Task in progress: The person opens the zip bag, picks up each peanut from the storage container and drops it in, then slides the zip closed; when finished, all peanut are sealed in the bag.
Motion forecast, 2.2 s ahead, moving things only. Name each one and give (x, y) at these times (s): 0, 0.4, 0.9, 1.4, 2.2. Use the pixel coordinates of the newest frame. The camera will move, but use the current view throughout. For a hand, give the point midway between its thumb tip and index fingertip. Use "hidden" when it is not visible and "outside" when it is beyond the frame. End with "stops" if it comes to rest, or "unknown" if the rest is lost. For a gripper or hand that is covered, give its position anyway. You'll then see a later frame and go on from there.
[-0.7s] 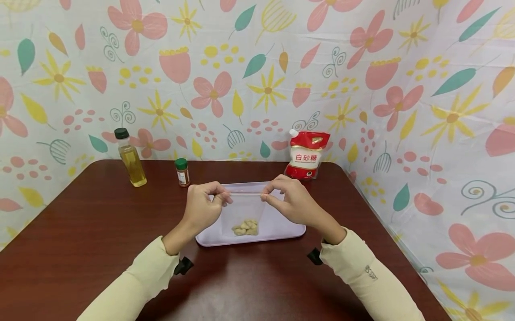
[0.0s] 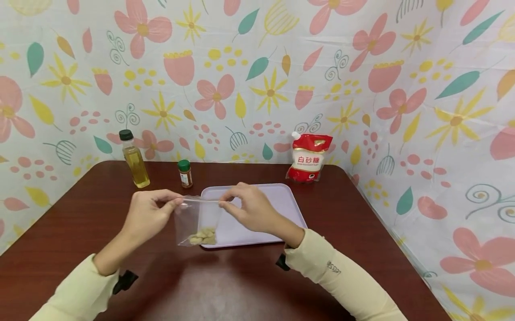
clear zip bag of peanuts: (198, 223) (165, 237) (169, 227) stops
left hand: (193, 200) (163, 214) (174, 201) (178, 197) (185, 210)
right hand: (228, 204) (201, 218) (200, 203) (231, 187) (254, 188)

